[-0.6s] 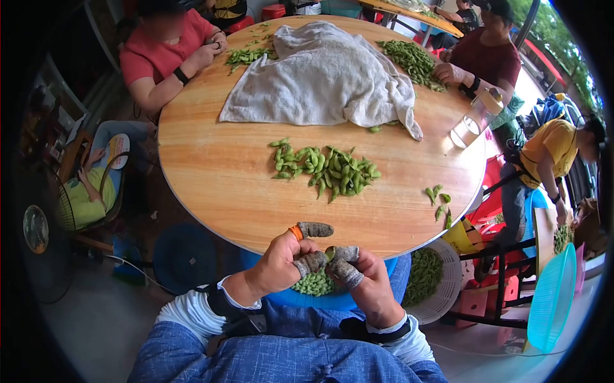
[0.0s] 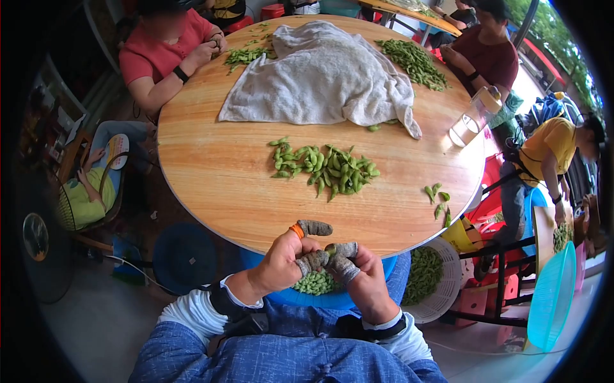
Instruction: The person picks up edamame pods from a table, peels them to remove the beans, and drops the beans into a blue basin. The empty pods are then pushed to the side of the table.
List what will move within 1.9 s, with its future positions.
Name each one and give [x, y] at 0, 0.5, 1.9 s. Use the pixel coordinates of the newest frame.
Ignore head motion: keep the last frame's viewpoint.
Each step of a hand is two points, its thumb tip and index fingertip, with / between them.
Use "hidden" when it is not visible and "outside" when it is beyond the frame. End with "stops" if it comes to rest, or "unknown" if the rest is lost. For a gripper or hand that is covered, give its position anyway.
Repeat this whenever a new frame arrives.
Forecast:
left hand: [325, 257]/[327, 232] [323, 264]/[327, 254] [294, 211]/[288, 204]
right hand: [335, 261]/[330, 253] [338, 264]/[333, 255] [356, 252]/[354, 236]

